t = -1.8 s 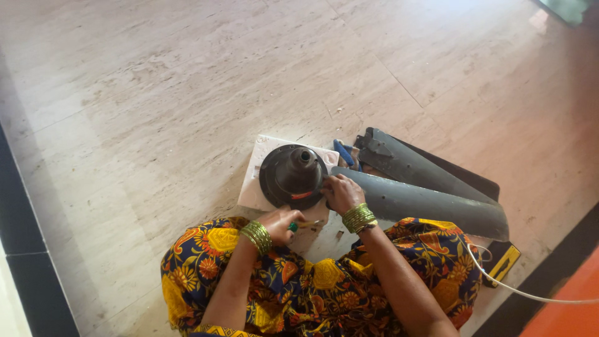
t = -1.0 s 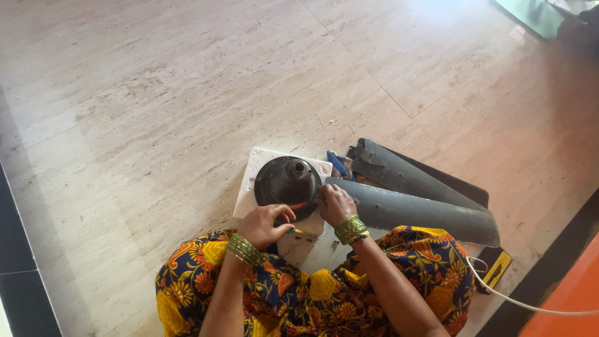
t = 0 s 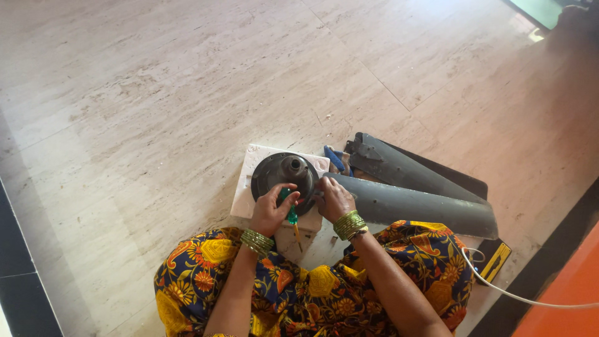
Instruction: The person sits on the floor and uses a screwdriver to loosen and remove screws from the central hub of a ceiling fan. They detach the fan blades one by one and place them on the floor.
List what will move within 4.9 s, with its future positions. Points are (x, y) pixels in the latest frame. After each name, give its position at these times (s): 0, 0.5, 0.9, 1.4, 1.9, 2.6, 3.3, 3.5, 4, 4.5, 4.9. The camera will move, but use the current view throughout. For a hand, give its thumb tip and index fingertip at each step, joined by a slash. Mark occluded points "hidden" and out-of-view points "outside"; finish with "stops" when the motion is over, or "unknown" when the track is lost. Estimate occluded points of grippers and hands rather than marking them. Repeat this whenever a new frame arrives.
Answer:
green-handled screwdriver: (292, 216) (293, 214) (293, 216) (292, 216) (292, 214) (293, 213) (298, 213) (310, 208) (361, 173) (347, 168) (342, 171)
left hand: (298, 195)/(296, 187) (298, 193)/(295, 185) (298, 194)/(296, 185) (297, 193)/(295, 184) (297, 193)/(295, 184) (297, 192)/(294, 183) (304, 196)/(300, 187) (309, 201)/(308, 191) (296, 188)/(263, 167) (301, 196)/(272, 169) (300, 195)/(273, 169)
right hand: (316, 196)/(319, 188) (315, 194)/(318, 190) (315, 194)/(317, 191) (315, 197)/(319, 190) (315, 193)/(317, 189) (327, 244)/(327, 243) (319, 229)/(326, 223) (306, 224)/(310, 201) (352, 175)/(353, 169) (340, 172)/(344, 165) (337, 174)/(338, 167)

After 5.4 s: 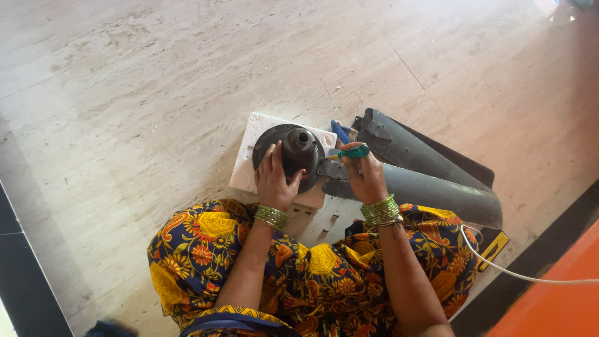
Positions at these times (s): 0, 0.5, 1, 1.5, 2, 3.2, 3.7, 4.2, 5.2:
green-handled screwdriver: (348, 154) (343, 156) (345, 148) (331, 151) (364, 141) (345, 151) stops
gray fan blade: (412, 190) (412, 190) (418, 191) (422, 198) (426, 212) stops
right hand: (342, 157)/(344, 148) (339, 161)/(341, 148) (340, 151)/(346, 145) (328, 156)/(333, 143) (360, 142)/(364, 142) (343, 152)/(346, 144) (341, 155)/(344, 145) (339, 157)/(339, 147) (329, 153)/(338, 148)

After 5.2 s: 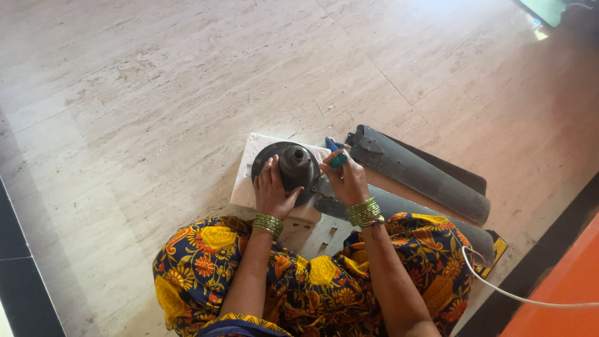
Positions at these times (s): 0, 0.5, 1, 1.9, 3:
left hand: (302, 190)/(274, 154) (301, 189)/(274, 154) (301, 189)/(274, 154) (320, 183)/(302, 154) (336, 169)/(333, 153)
right hand: (321, 165)/(329, 160) (323, 170)/(329, 164) (326, 174)/(327, 167) (322, 171)/(322, 161) (327, 176)/(327, 168)

